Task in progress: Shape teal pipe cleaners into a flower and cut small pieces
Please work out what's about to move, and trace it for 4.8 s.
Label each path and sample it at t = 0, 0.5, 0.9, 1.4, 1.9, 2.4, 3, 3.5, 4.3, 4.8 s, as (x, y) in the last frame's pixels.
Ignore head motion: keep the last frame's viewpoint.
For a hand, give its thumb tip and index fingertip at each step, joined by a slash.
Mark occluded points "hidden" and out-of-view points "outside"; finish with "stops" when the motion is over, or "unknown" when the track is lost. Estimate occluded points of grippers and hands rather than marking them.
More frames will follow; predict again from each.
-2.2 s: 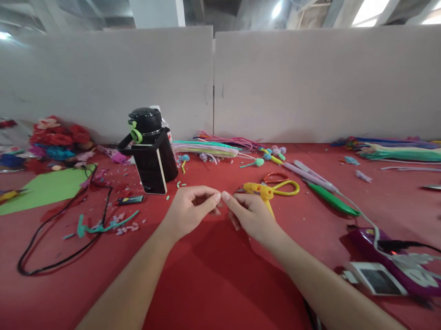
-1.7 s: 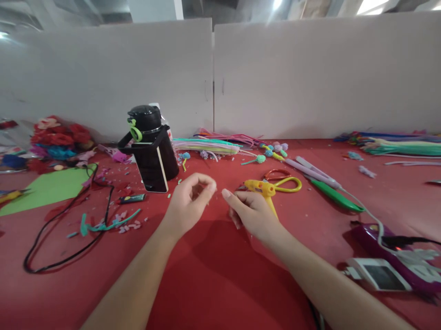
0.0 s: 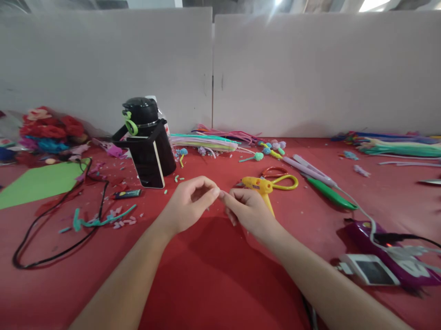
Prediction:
left hand: (219, 189)/(217, 198) (217, 190)/(217, 199) (218, 188)/(220, 195) (221, 186)/(222, 191) (206, 176)/(226, 197) (190, 163)/(225, 186) (189, 175)/(228, 171) (221, 225)/(228, 171) (225, 204)/(216, 164) (192, 163)/(213, 156)
right hand: (216, 191)/(233, 215) (217, 190)/(233, 214) (219, 187)/(233, 213) (224, 193)/(223, 191) (221, 192)/(223, 196) (230, 188)/(235, 201) (227, 192)/(225, 198) (220, 228)/(202, 206) (226, 189)/(232, 208) (232, 191)/(224, 182)

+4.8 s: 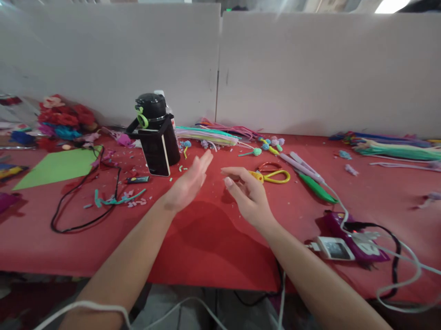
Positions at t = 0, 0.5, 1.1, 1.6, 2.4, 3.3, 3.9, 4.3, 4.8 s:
left hand: (196, 157)/(214, 150) (161, 145)/(201, 139) (159, 146)/(192, 144) (162, 147)/(196, 143) (163, 149)/(195, 145) (220, 189)/(201, 144) (215, 184)/(197, 143) (208, 174)/(206, 152) (65, 272)/(70, 264)
right hand: (227, 181)/(222, 173) (202, 216)/(201, 183) (191, 221)/(194, 178) (187, 224)/(195, 173) (188, 221)/(195, 175) (208, 192)/(211, 193) (211, 190)/(207, 178) (217, 188)/(214, 191) (211, 192)/(218, 201)

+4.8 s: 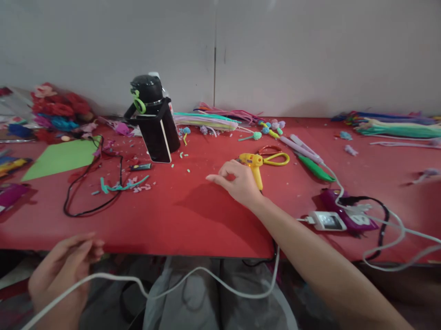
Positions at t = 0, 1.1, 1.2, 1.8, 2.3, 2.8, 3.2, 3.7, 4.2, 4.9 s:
left hand: (83, 249)/(86, 242) (227, 178)/(222, 186) (229, 180)/(223, 188) (234, 200)/(230, 206) (231, 190)/(231, 193) (220, 185)/(229, 187) (223, 191)/(229, 194) (201, 174)/(216, 175) (218, 171)/(226, 162) (171, 138)/(188, 130)
right hand: (211, 173)/(219, 182) (223, 155)/(217, 166) (223, 156)/(222, 166) (210, 174)/(213, 182) (222, 159)/(225, 165) (215, 165)/(220, 171) (216, 163)/(221, 172) (231, 150)/(238, 172) (210, 172)/(205, 150) (159, 173)/(172, 138)

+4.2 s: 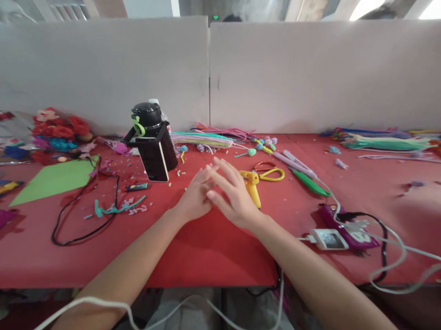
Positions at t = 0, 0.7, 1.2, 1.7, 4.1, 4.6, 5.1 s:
bundle of pastel pipe cleaners: (202, 140) (202, 140) (202, 140) (202, 140) hidden (188, 154) (195, 156)
left hand: (217, 191)/(224, 182) (170, 160)/(186, 151) (162, 155)/(178, 143) (208, 166)/(212, 172) (207, 171)/(208, 169) (200, 157)/(202, 160) (207, 165)/(204, 163)
right hand: (209, 194)/(203, 171) (158, 197)/(171, 160) (150, 202)/(169, 160) (218, 145)/(224, 157) unknown

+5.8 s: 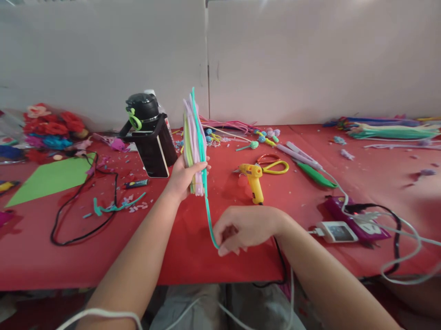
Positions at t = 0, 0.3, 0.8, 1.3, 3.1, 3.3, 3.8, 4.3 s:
teal pipe cleaner: (206, 194) (208, 222) (208, 198) (200, 209) (216, 203) stops
right hand: (221, 254)/(230, 254) (243, 283)/(246, 285) (215, 181)/(225, 186) (217, 175)/(226, 198) (214, 182)/(215, 177) (208, 184)/(209, 176) (213, 183)/(214, 179) (215, 182)/(221, 181)

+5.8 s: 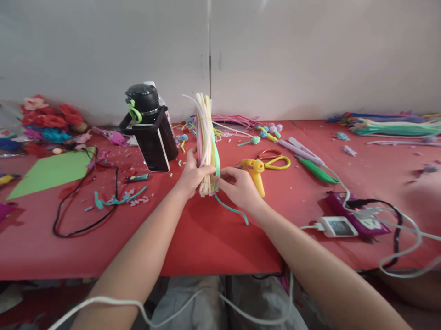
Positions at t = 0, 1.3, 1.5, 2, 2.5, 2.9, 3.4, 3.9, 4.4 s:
bundle of pastel pipe cleaners: (206, 145) (199, 134) (196, 135) (192, 136) (191, 138) (186, 134) (187, 134) (187, 134) (192, 133)
pair of light green pipe cleaners: (216, 156) (210, 152) (209, 155) (203, 181) (217, 229) (196, 198) (204, 194) (230, 259) (217, 188)
left hand: (216, 168)/(203, 148) (210, 160)/(196, 141) (208, 159)/(194, 141) (204, 158)/(190, 142) (205, 158)/(190, 144) (203, 156)/(185, 141) (205, 155)/(188, 140) (206, 157)/(187, 141) (209, 158)/(190, 140)
right hand: (215, 178)/(219, 183) (213, 182)/(214, 178) (211, 186)/(216, 183) (208, 233)/(220, 238) outside/(265, 304) (208, 217)/(219, 222) (201, 189)/(212, 203) (239, 281)/(237, 276) (211, 176)/(225, 187)

